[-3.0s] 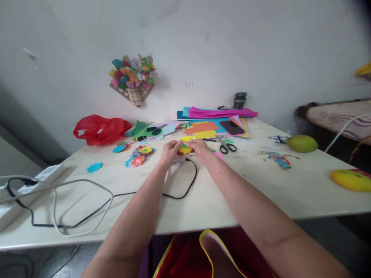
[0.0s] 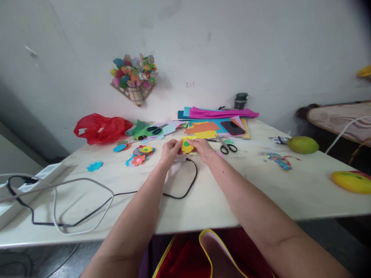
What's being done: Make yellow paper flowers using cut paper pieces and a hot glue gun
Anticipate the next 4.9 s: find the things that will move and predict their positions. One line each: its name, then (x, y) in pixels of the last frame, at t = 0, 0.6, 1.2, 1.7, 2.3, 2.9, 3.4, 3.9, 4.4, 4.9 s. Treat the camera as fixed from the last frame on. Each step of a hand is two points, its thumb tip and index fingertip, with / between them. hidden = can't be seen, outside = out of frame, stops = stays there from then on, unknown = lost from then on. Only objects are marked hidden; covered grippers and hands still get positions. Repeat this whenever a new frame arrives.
yellow paper flower with green center: (186, 144) (186, 145) (186, 144) (184, 144) (184, 143) (184, 143) (185, 145) (184, 144) (183, 146) (176, 142)
left hand: (184, 140)/(181, 147) (185, 140)/(181, 148) (183, 139)/(180, 147) (181, 138)/(179, 146) (184, 142)/(183, 146) (182, 140)/(179, 146) (183, 142)/(181, 147) (181, 143)/(178, 146) (181, 144)/(179, 148) (174, 140)/(172, 145)

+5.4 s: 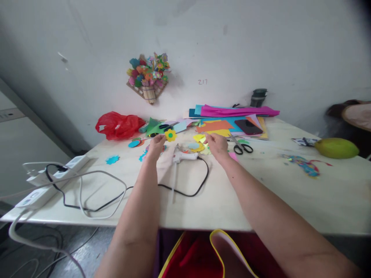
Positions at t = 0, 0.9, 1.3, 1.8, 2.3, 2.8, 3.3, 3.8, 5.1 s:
yellow paper flower with green center: (170, 135) (155, 145) stops
left hand: (167, 136)/(167, 139) (149, 143)/(147, 143) (157, 135)/(158, 136) (183, 142)/(183, 143) (187, 141)/(187, 143) (187, 142)/(187, 144) (190, 143)/(189, 145) (204, 148)/(204, 147) (218, 149)/(217, 147)
right hand: (206, 134)/(205, 143) (197, 139)/(203, 152) (201, 135)/(202, 143) (214, 134)/(215, 136) (225, 154)/(225, 148) (224, 149)/(225, 149) (225, 144)/(223, 143) (226, 149)/(228, 150) (227, 148)/(225, 147)

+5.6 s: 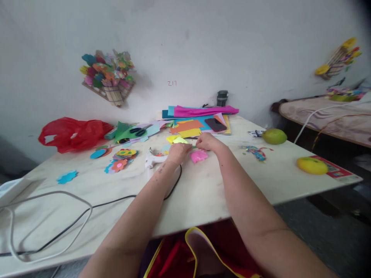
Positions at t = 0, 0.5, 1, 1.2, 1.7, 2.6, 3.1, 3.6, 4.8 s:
left hand: (189, 149)/(191, 147) (191, 149)/(193, 149) (195, 152)/(198, 149) (195, 153)/(198, 148) (190, 150)/(190, 146) (171, 144)/(169, 144) (159, 146)/(160, 147) (167, 147)/(164, 147) (168, 149)/(169, 149)
right hand: (200, 148)/(197, 149) (199, 146)/(197, 144) (199, 138)/(197, 138) (195, 135)/(196, 137) (195, 128)/(195, 135) (195, 131)/(197, 138) (192, 134)/(195, 140) (190, 140)/(190, 143) (188, 140)/(188, 144)

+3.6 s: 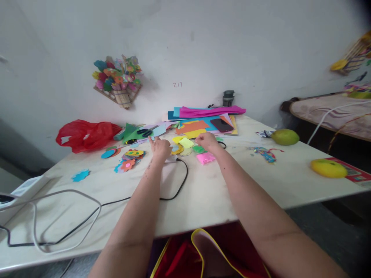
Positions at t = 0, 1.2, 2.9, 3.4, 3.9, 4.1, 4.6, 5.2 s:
plain yellow paper flower: hidden hidden (178, 147) (178, 147) (175, 139) (167, 136) (161, 142) (160, 143)
left hand: (173, 147)/(170, 147) (174, 149)/(175, 149) (173, 145)/(174, 145) (177, 141)/(177, 145) (175, 136)/(173, 140) (169, 135)/(166, 137) (163, 141)/(160, 143) (163, 143)/(160, 143)
right hand: (196, 141)/(196, 144) (194, 141)/(194, 144) (185, 149)/(184, 148) (187, 140)/(190, 144) (186, 146)/(186, 145) (188, 138)/(187, 143) (185, 141)/(187, 145) (187, 140)/(190, 145)

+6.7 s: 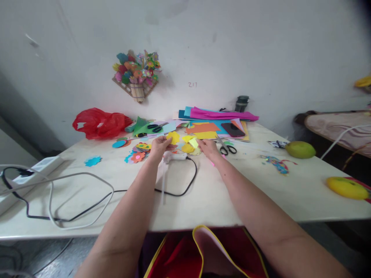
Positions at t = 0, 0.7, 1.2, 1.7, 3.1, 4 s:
plain yellow paper flower: (173, 138) (166, 131) (163, 130) (165, 131) (167, 132) (168, 133)
left hand: (174, 138)/(169, 141) (163, 132)/(162, 133) (160, 132)/(160, 133) (164, 132)/(162, 134) stops
right hand: (197, 140)/(199, 148) (198, 144)/(198, 146) (196, 142)/(197, 147) (196, 142)/(196, 146) (197, 149)/(196, 151) (179, 158)/(177, 152)

